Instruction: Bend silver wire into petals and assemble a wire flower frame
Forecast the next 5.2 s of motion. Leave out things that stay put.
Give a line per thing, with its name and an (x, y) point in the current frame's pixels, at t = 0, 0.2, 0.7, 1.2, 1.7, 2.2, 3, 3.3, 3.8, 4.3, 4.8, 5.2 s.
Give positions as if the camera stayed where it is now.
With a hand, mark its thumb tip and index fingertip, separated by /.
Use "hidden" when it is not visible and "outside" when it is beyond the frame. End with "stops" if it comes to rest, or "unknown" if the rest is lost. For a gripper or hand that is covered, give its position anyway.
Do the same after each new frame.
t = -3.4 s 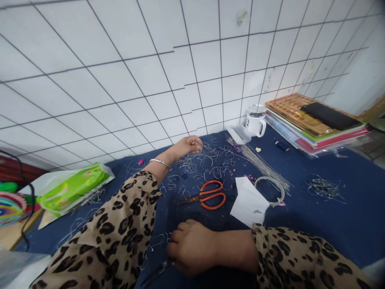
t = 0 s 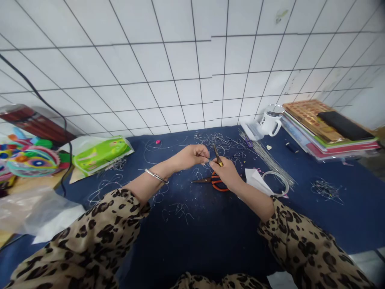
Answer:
needle-nose pliers with yellow handles: (218, 159) (220, 160) (217, 159) (191, 186) (186, 191) (187, 188) (179, 204) stops
short silver wire pieces: (208, 160) (208, 160) (205, 165) (180, 191) (173, 197) (167, 191) (164, 193) (165, 194) (169, 194) (170, 194) stops
left hand: (208, 161)/(208, 159) (206, 160)/(207, 158) (203, 162)/(204, 165) (179, 191)/(179, 193) (170, 198)/(172, 201) (163, 194)/(165, 194) (161, 196)/(161, 196) (162, 197)/(162, 196) (164, 198)/(164, 197) (165, 199)/(165, 197) (166, 199)/(167, 196) (168, 202)/(169, 199)
right hand: (211, 163)/(212, 165) (214, 162)/(215, 165) (210, 164)/(212, 167) (182, 195)/(187, 196) (178, 201)/(181, 202) (181, 198)/(185, 204) (175, 210)/(180, 223) (176, 209)/(181, 223) (175, 210)/(180, 224) stops

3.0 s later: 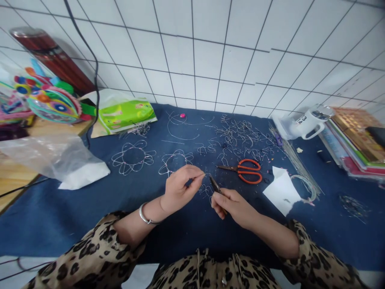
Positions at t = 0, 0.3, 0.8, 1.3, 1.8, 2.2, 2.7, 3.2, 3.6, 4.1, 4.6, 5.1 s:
needle-nose pliers with yellow handles: (216, 189) (217, 188) (216, 188) (217, 188) (216, 188) (215, 190) (216, 190) (216, 190) (216, 191) (216, 196) (216, 197) (217, 192)
short silver wire pieces: (206, 174) (207, 176) (208, 176) (209, 176) (209, 176) (210, 178) (210, 179) (211, 179) (209, 179) (205, 182) (204, 186) (206, 176)
left hand: (202, 177)/(204, 177) (202, 177)/(205, 178) (203, 179)/(205, 179) (203, 180)/(206, 179) (203, 180)/(208, 178) (204, 183)/(209, 182) (203, 185)/(210, 184) (203, 185)/(211, 183) (203, 182)/(209, 180) (197, 180)/(204, 183) (196, 182)/(203, 187) (199, 175)/(203, 175)
right hand: (214, 194)/(214, 207) (215, 193)/(215, 207) (215, 194)/(215, 208) (215, 193)/(215, 209) (215, 194)/(215, 209) (214, 194)/(214, 210) (215, 195)/(214, 211) (215, 195)/(216, 211) (213, 198)/(219, 210) (210, 202)/(220, 210) (212, 207)/(219, 211) (213, 200)/(217, 209)

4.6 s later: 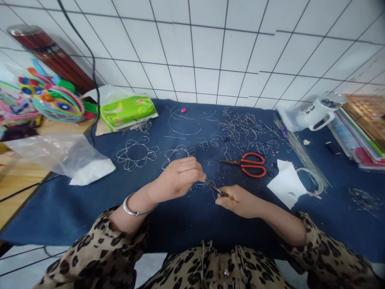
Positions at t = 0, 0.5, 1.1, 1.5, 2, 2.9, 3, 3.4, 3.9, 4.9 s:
needle-nose pliers with yellow handles: (219, 191) (220, 186) (216, 186) (217, 186) (217, 185) (218, 188) (217, 189) (218, 192) (220, 197) (221, 180)
short silver wire pieces: (206, 180) (208, 170) (209, 171) (210, 171) (211, 171) (208, 174) (208, 175) (206, 180) (206, 188) (208, 167)
left hand: (198, 177)/(205, 181) (201, 170)/(205, 169) (202, 172)/(207, 170) (203, 172)/(208, 170) (205, 174)/(209, 172) (206, 172)/(206, 176) (206, 172)/(205, 176) (207, 175)/(203, 181) (210, 184)/(203, 191) (206, 167)/(193, 178)
right hand: (215, 200)/(223, 205) (216, 193)/(221, 203) (214, 193)/(216, 207) (215, 191)/(216, 206) (216, 190)/(217, 207) (214, 194)/(221, 207) (214, 195)/(222, 207) (214, 199)/(224, 206) (217, 204)/(227, 205) (220, 185)/(232, 184)

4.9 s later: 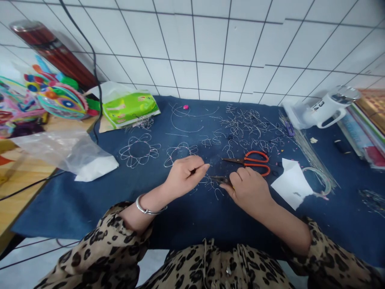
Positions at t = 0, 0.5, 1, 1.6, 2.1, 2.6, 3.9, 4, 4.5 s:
needle-nose pliers with yellow handles: (224, 179) (222, 182) (221, 181) (219, 187) (216, 197) (219, 185) (222, 182) stops
short silver wire pieces: (210, 165) (209, 163) (212, 167) (212, 171) (199, 158) (211, 166) (215, 169) stops
left hand: (208, 166)/(195, 177) (206, 164)/(205, 171) (208, 168)/(208, 172) (208, 170)/(208, 174) (197, 157)/(193, 164) (207, 168)/(204, 174) (211, 171)/(211, 172) stops
right hand: (223, 184)/(235, 183) (221, 186)/(228, 198) (222, 185)/(223, 202) (218, 191)/(226, 205) (213, 202)/(224, 211) (219, 189)/(221, 204) (224, 187)/(221, 204) stops

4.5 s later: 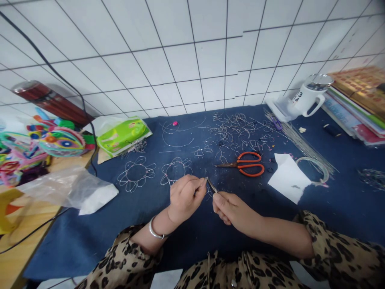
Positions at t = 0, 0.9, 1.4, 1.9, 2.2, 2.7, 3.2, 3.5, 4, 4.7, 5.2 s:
needle-nose pliers with yellow handles: (214, 189) (209, 208) (213, 191) (213, 190) (213, 190) (213, 191) (213, 193) (213, 193) (213, 196) (212, 191) (212, 190)
short silver wire pieces: (206, 178) (177, 169) (201, 175) (204, 179) (204, 179) (205, 180) (206, 182) (206, 183) (203, 186) (203, 179) (204, 179)
left hand: (203, 183)/(203, 184) (175, 169)/(173, 170) (196, 180)/(196, 181) (199, 183)/(200, 184) (199, 183)/(199, 184) (200, 184)/(201, 185) (200, 185)/(201, 185) (201, 185)/(202, 185) (198, 185)/(201, 187) (198, 181)/(198, 183) (198, 182)/(200, 183)
right hand: (215, 194)/(217, 212) (207, 212)/(220, 221) (212, 196)/(216, 210) (212, 196)/(218, 211) (212, 196)/(217, 211) (213, 196)/(216, 213) (214, 197)/(216, 214) (214, 197)/(216, 215) (211, 201)/(221, 214) (212, 196)/(216, 213) (213, 195)/(217, 212)

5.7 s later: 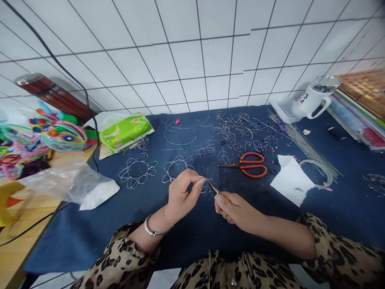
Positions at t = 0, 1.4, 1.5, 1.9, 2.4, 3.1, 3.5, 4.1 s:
left hand: (202, 181)/(204, 182) (204, 181)/(204, 183) (204, 181)/(204, 183) (205, 181)/(204, 183) (204, 181)/(208, 181) (203, 182)/(200, 190) (204, 182)/(201, 190) (201, 175)/(203, 180)
right hand: (217, 195)/(219, 212) (216, 194)/(218, 211) (217, 194)/(219, 211) (216, 194)/(219, 211) (214, 197)/(222, 211) (215, 202)/(228, 210) (216, 201)/(229, 207) (217, 201)/(226, 203)

